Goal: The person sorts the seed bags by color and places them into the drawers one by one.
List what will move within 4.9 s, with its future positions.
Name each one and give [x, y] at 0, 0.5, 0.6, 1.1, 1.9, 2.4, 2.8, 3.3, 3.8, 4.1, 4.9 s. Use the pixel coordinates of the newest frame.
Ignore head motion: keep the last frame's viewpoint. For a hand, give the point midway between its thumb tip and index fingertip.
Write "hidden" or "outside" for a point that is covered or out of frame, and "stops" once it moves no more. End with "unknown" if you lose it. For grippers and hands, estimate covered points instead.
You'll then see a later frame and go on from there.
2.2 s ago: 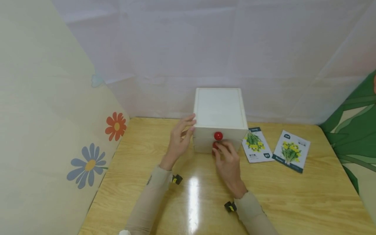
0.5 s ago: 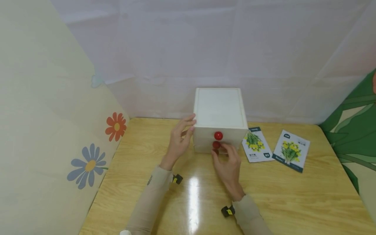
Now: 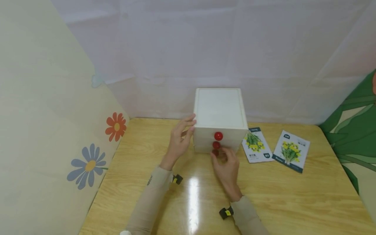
white drawer with red knob: [213, 150] [214, 150] [214, 151] [214, 151] [214, 151] [215, 151] [215, 151] [215, 152] [216, 154] [216, 156] [216, 159]
right hand: [217, 153] [215, 154] [215, 154] [216, 155] [216, 155] [217, 157] [216, 157] [216, 158] [217, 163] [216, 167] [217, 173]

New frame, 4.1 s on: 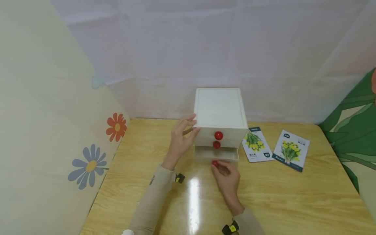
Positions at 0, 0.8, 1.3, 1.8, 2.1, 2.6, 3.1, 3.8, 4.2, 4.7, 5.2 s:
white drawer with red knob: [216, 155] [216, 158] [217, 161] [217, 166] [217, 168] [218, 168] [217, 168] [219, 169] [227, 176] stops
left hand: [200, 127] [200, 126] [199, 127] [200, 126] [199, 126] [200, 126] [200, 126] [200, 126] [200, 127] [200, 139] [216, 152]
right hand: [216, 166] [217, 173] [218, 179] [218, 187] [218, 191] [218, 195] [218, 197] [220, 199] [233, 198] [251, 182] [260, 163]

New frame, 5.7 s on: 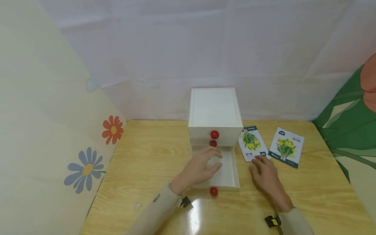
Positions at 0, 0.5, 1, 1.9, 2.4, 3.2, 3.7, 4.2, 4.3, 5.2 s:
seed packet with yellow flowers: [252, 144] [255, 149] [256, 154] [259, 159] [260, 160] [262, 163] [265, 168] [268, 169] [269, 169] [275, 170]
left hand: [224, 162] [234, 166] [239, 166] [254, 166] [257, 161] [252, 158] [251, 157] [253, 159] [253, 160] [250, 162]
right hand: [255, 164] [257, 172] [262, 177] [279, 173] [280, 173] [282, 175] [287, 175] [296, 173] [298, 173] [300, 178]

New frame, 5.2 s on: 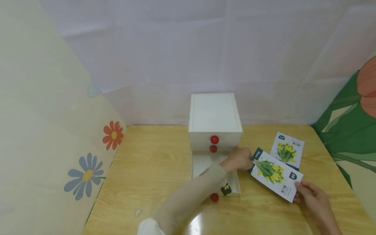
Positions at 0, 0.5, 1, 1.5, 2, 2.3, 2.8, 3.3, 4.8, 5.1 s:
seed packet with yellow flowers: [275, 174] [276, 175] [267, 176] [257, 175] [246, 175] [239, 174] [233, 173] [224, 174] [215, 166] [214, 164]
left hand: [250, 167] [254, 168] [246, 170] [236, 171] [226, 170] [220, 171] [212, 172] [205, 173] [196, 177] [195, 174]
right hand: [301, 182] [303, 178] [293, 176] [282, 176] [270, 176] [264, 179] [257, 183] [250, 187] [239, 178] [238, 175]

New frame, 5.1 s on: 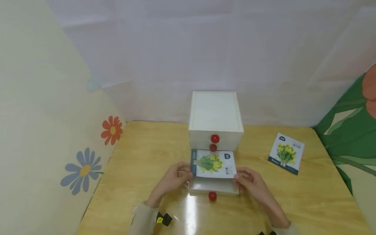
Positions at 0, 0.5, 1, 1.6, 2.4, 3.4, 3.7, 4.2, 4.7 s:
left hand: [194, 173] [194, 170] [194, 166] [194, 165] [195, 165] [195, 165] [196, 164] [205, 166] [215, 170]
right hand: [237, 175] [237, 172] [237, 169] [236, 168] [236, 167] [236, 168] [239, 166] [258, 156] [282, 147]

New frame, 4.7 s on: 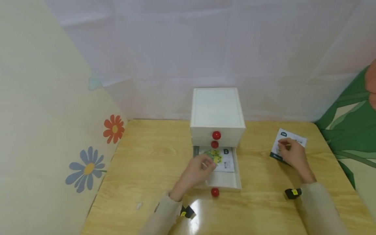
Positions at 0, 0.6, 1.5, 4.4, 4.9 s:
seed packet with yellow flowers: [287, 148] [286, 149] [287, 152] [284, 168] [291, 169]
left hand: [217, 167] [234, 173] [263, 180] [285, 193] unknown
right hand: [283, 143] [292, 139] [295, 147] [308, 160] [320, 163]

